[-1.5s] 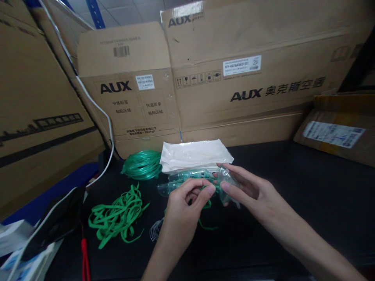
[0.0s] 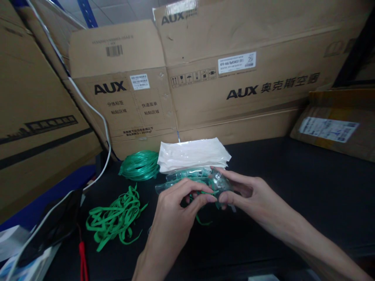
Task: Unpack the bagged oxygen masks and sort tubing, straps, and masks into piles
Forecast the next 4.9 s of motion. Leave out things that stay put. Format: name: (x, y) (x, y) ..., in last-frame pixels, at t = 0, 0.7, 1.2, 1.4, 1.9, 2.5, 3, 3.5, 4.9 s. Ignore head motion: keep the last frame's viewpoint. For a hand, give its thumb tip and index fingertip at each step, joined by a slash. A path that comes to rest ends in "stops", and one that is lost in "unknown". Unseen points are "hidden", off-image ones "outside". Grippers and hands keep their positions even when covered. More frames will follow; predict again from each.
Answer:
clear oxygen mask: (220, 185) (221, 184) (223, 184) (222, 182) (227, 184) (218, 194) (219, 190) (226, 179) (224, 179)
green elastic strap: (202, 201) (207, 201) (210, 194) (210, 191) (210, 198) (224, 184) (207, 181) (201, 183) (201, 195)
left hand: (210, 195)/(213, 196) (217, 193)/(213, 198) (213, 185)/(214, 198) (213, 185)/(215, 183) (227, 202)/(227, 181) (218, 196)/(216, 185) (207, 184)/(201, 173) (212, 216)/(220, 222) (208, 199)/(215, 205)
right hand: (213, 193)/(206, 168) (216, 197)/(219, 197) (218, 192)/(222, 195) (219, 190)/(224, 195) (220, 188)/(226, 197) (253, 167)/(255, 168) (216, 204)/(205, 174) (221, 185)/(216, 166) (222, 188)/(212, 173)

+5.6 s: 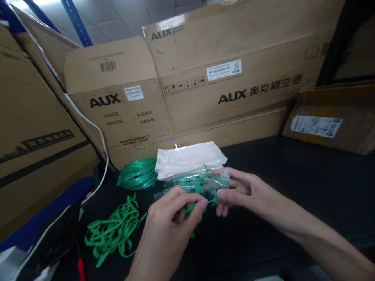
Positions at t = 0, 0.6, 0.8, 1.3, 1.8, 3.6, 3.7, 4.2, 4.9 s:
clear oxygen mask: (217, 185) (217, 188) (216, 193) (210, 193) (207, 195) hidden (195, 180) (237, 153) (241, 154)
green elastic strap: (195, 205) (199, 206) (200, 206) (195, 205) (196, 207) hidden (185, 200) (207, 180) (232, 179)
left hand: (201, 203)/(207, 208) (208, 207)/(207, 195) (211, 213)/(213, 195) (205, 204)/(203, 192) (209, 211)/(208, 192) unknown
right hand: (215, 197)/(206, 180) (212, 198)/(210, 192) (211, 198)/(209, 199) (221, 185)/(218, 175) (217, 197)/(207, 203) unknown

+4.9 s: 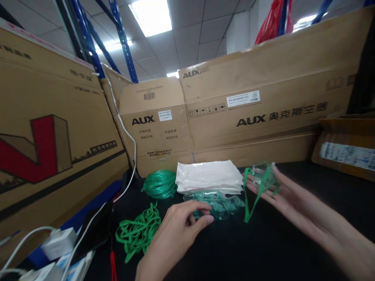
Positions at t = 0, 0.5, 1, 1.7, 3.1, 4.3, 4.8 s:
clear oxygen mask: (262, 176) (258, 186) (245, 188) (239, 187) (256, 182) (294, 205) (323, 277)
green elastic strap: (253, 199) (245, 196) (234, 208) (232, 204) (250, 206) (289, 231) outside
coil of green tubing: hidden hidden hidden hidden hidden (188, 138) (250, 258)
left hand: (213, 217)/(215, 213) (221, 192)/(219, 187) (244, 197)/(240, 187) (227, 200)/(235, 194) (167, 176)/(164, 174) (167, 124)/(167, 129) (223, 244)/(218, 237)
right hand: (269, 168)/(259, 172) (251, 183)/(239, 173) (246, 192)/(227, 178) (237, 192)/(233, 177) (250, 182)/(241, 173) (290, 196)/(261, 190) (310, 271)/(280, 258)

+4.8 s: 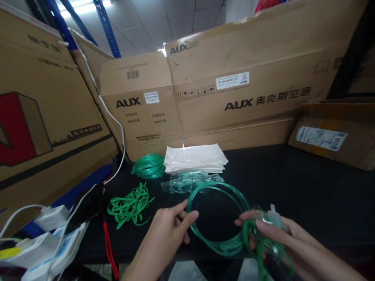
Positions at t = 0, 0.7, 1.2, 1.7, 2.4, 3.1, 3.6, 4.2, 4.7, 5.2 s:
clear oxygen mask: (267, 226) (281, 214) (241, 196) (232, 199) (247, 244) (266, 236) (234, 210) (264, 200) (243, 198) (235, 197)
green elastic strap: (261, 250) (272, 245) (281, 249) (273, 251) (233, 260) (254, 263) (269, 256) (264, 235) (259, 236) (247, 234)
coil of green tubing: (218, 219) (217, 224) (215, 222) (212, 227) (207, 223) (222, 234) (219, 228) (223, 229) (224, 230) (219, 228)
left hand: (198, 211)/(196, 207) (216, 244)/(224, 242) (179, 234)/(208, 235) (184, 228)/(202, 231) (213, 231)/(215, 232) (211, 204)/(211, 203) (190, 209)/(189, 203) (222, 205)/(225, 204) (216, 194)/(222, 192) (214, 192)/(219, 191)
right hand: (259, 223)/(241, 217) (263, 222)/(253, 207) (238, 203)/(230, 197) (227, 204)/(221, 199) (237, 267)/(223, 227) (251, 249)/(238, 221) (225, 220)/(216, 199) (249, 203)/(252, 198) (230, 203)/(230, 197) (225, 201)/(225, 189)

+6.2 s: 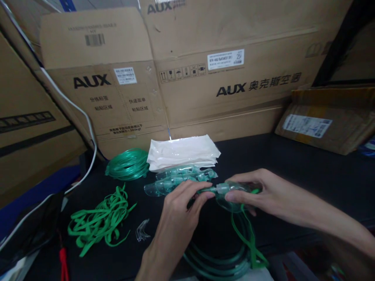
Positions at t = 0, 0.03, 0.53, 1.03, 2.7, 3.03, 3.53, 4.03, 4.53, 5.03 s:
clear oxygen mask: (232, 195) (232, 196) (228, 195) (219, 189) (212, 186) (217, 181) (216, 172) (227, 167) (275, 149) (270, 148)
green elastic strap: (247, 234) (247, 235) (245, 238) (256, 234) (209, 174) (219, 168) (221, 165) (237, 162) (284, 140) (273, 141)
coil of green tubing: (217, 238) (217, 239) (219, 242) (217, 242) (239, 239) (239, 229) (234, 201) (236, 200) (272, 193) (270, 192)
left hand: (211, 194)/(215, 189) (211, 194)/(215, 189) (203, 192)/(211, 194) (204, 194)/(211, 202) (205, 221)/(208, 214) (207, 216)/(211, 197) (212, 202)/(215, 184) (225, 196)/(219, 178) (219, 140)/(205, 141) (215, 147)/(208, 143)
right hand: (223, 197)/(229, 204) (223, 197)/(230, 204) (218, 199)/(215, 200) (215, 201)/(206, 181) (261, 221)/(245, 229) (258, 211)/(234, 209) (216, 219)/(210, 209) unknown

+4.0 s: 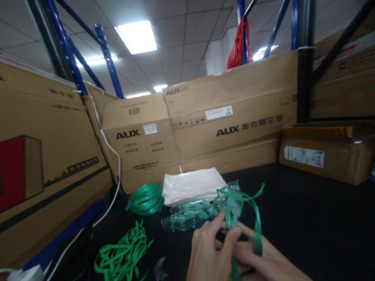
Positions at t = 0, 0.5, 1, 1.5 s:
clear oxygen mask: (232, 200) (272, 183) (267, 182) (266, 182)
green elastic strap: (239, 195) (276, 175) (268, 176) (269, 177)
coil of green tubing: (244, 233) (279, 228) (277, 226) (277, 222)
left hand: (232, 228)/(227, 211) (224, 174)/(213, 175) (223, 180)/(216, 177) (225, 179)/(220, 176)

